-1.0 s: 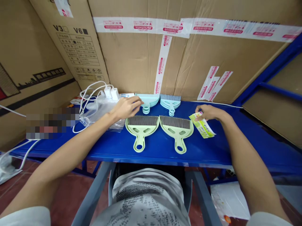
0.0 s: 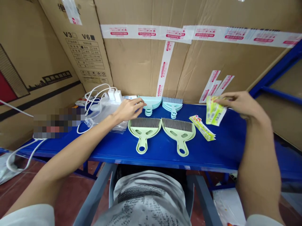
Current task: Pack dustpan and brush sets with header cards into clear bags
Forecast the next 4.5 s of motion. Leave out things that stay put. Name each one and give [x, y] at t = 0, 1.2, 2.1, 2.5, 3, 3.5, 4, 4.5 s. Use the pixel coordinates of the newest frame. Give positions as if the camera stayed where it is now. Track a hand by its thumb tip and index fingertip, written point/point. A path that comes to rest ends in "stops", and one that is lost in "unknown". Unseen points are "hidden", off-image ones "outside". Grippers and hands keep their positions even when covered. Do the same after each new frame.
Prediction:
yellow-green header card: [218, 113] [182, 121] [177, 126] stops
yellow-green header card: [211, 110] [147, 123] stops
stack of yellow-green header cards: [203, 128] [203, 128] [203, 128] [203, 128] [202, 131] [203, 136] [205, 135] [210, 136]
left hand: [143, 107]/[146, 107] [142, 120]/[149, 119] [142, 124]/[148, 121] [143, 122]/[146, 120] [143, 116]/[144, 117] stops
right hand: [211, 102]/[214, 103] [185, 115]/[186, 111] [180, 127]/[177, 123] [193, 118]/[191, 113] [192, 121]/[193, 119] [194, 125]/[197, 122] [197, 123]/[198, 122] [197, 124]/[197, 122]

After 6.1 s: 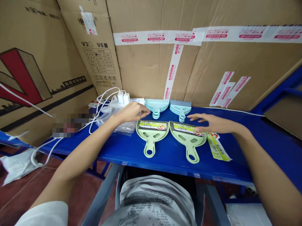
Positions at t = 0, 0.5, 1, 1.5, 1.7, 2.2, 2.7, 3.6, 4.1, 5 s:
green dustpan and brush set: [189, 137] [188, 137] [188, 137] [189, 137] [189, 137] [190, 139] [188, 141] [182, 113] [177, 116] [194, 97]
yellow-green header card: [188, 129] [188, 130] [189, 129] [190, 130] [190, 130] [189, 132] [187, 132] [189, 109] [182, 115] [199, 98]
left hand: [149, 114]/[150, 115] [144, 144]/[161, 122] [144, 144]/[160, 125] [153, 122]/[157, 114] [153, 112]/[153, 113] [152, 112]/[153, 114] [151, 114]/[152, 116] [159, 107]/[164, 105] [159, 113]/[163, 112] [121, 114]/[121, 109]
right hand: [195, 129]/[188, 118] [199, 150]/[182, 119] [200, 151]/[181, 118] [186, 123]/[187, 117] [187, 128]/[190, 122] [184, 119]/[186, 123] [185, 130]/[187, 129] [191, 106]/[193, 108] [185, 114]/[182, 103] [196, 108]/[202, 90]

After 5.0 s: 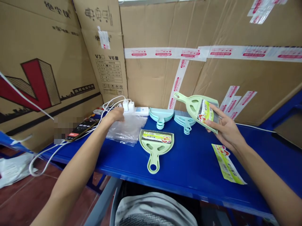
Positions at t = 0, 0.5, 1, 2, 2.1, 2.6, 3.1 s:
green dustpan and brush set: [201, 110] [212, 103] [216, 119] [179, 115] [182, 113] [175, 123] [175, 123]
yellow-green header card: [206, 112] [220, 106] [227, 120] [184, 118] [189, 115] [181, 124] [182, 125]
clear plastic bag: [126, 126] [152, 115] [171, 144] [172, 112] [177, 109] [170, 122] [171, 124]
left hand: [125, 122]/[125, 118] [146, 104]/[150, 101] [176, 128]/[175, 134] [155, 82]/[152, 71] [147, 89]/[145, 85] [156, 115]/[160, 111] [155, 113]/[161, 112]
right hand: [204, 122]/[208, 103] [216, 118]/[222, 96] [237, 130]/[225, 99] [185, 131]/[189, 104] [187, 129]/[194, 102] [181, 138]/[183, 109] [184, 132]/[186, 107]

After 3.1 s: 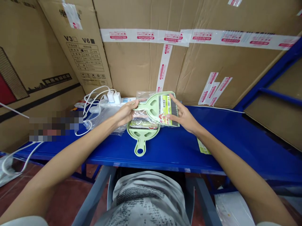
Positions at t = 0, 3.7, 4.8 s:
green dustpan and brush set: [159, 109] [196, 113] [196, 113]
green dustpan and brush set: [143, 131] [143, 131] [157, 140]
yellow-green header card: [166, 110] [194, 110] [194, 110]
yellow-green header card: [143, 126] [143, 126] [156, 132]
clear plastic bag: [154, 109] [196, 113] [196, 113]
left hand: [140, 101]/[147, 100] [138, 101]/[139, 103] [138, 151]/[157, 122]
right hand: [167, 116]/[169, 92] [197, 120]/[203, 110] [164, 128]/[160, 122]

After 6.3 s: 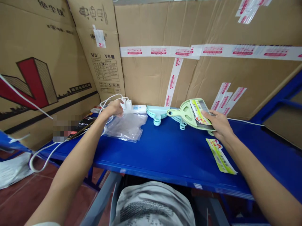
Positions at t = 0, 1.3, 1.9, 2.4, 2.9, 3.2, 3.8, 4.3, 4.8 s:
green dustpan and brush set: [194, 114] [192, 115] [178, 133] [166, 147] [169, 140] [183, 121] [176, 121] stops
yellow-green header card: [200, 112] [198, 112] [181, 129] [172, 141] [174, 135] [190, 118] [184, 119] [184, 119] [182, 122]
clear plastic bag: [125, 126] [153, 154] [161, 159] [159, 161] [162, 156] [174, 130] [171, 127] stops
left hand: [123, 115]/[125, 106] [158, 138]/[159, 135] [159, 136]/[159, 133] [162, 132]/[163, 128] [154, 110]/[159, 109] [153, 108]/[160, 116] [157, 117]/[161, 117] [157, 116]/[161, 116] [159, 117]/[163, 118]
right hand: [198, 112]/[203, 112] [198, 111]/[202, 111] [180, 128]/[182, 124] [170, 138]/[171, 134] [175, 133]/[177, 128] [191, 118]/[193, 116] [184, 125]/[183, 116] [188, 122]/[189, 109] [181, 128]/[182, 116]

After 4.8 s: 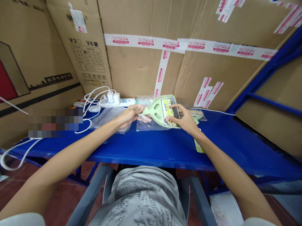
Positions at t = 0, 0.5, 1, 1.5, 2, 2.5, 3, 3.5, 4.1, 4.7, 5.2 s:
green dustpan and brush set: [163, 111] [163, 111] [164, 112] [163, 114] [162, 111] [163, 114] [162, 110] [176, 105] [193, 110] [189, 111] [190, 110]
yellow-green header card: [168, 112] [171, 110] [170, 114] [170, 115] [169, 113] [170, 116] [168, 112] [183, 105] [193, 107] stops
clear plastic bag: [157, 114] [157, 114] [159, 114] [163, 114] [165, 112] [167, 115] [167, 111] [178, 105] [194, 109] [190, 110] [191, 109]
left hand: [147, 107]/[151, 109] [147, 107]/[151, 108] [147, 106]/[150, 108] [145, 107]/[150, 108] [143, 105]/[148, 106] [143, 106]/[148, 107] [143, 105]/[148, 106] [148, 106]/[154, 108] [146, 108]/[148, 112] [144, 106]/[146, 110] [137, 99]/[137, 103]
right hand: [167, 117]/[169, 106] [166, 119]/[170, 102] [174, 108]/[174, 100] [177, 107]/[177, 104] [178, 107]/[179, 106] [175, 112]/[171, 109] [184, 101]/[187, 97] [186, 104]/[187, 93] [195, 106]/[190, 105] [192, 124]/[195, 119] [193, 120]/[198, 119]

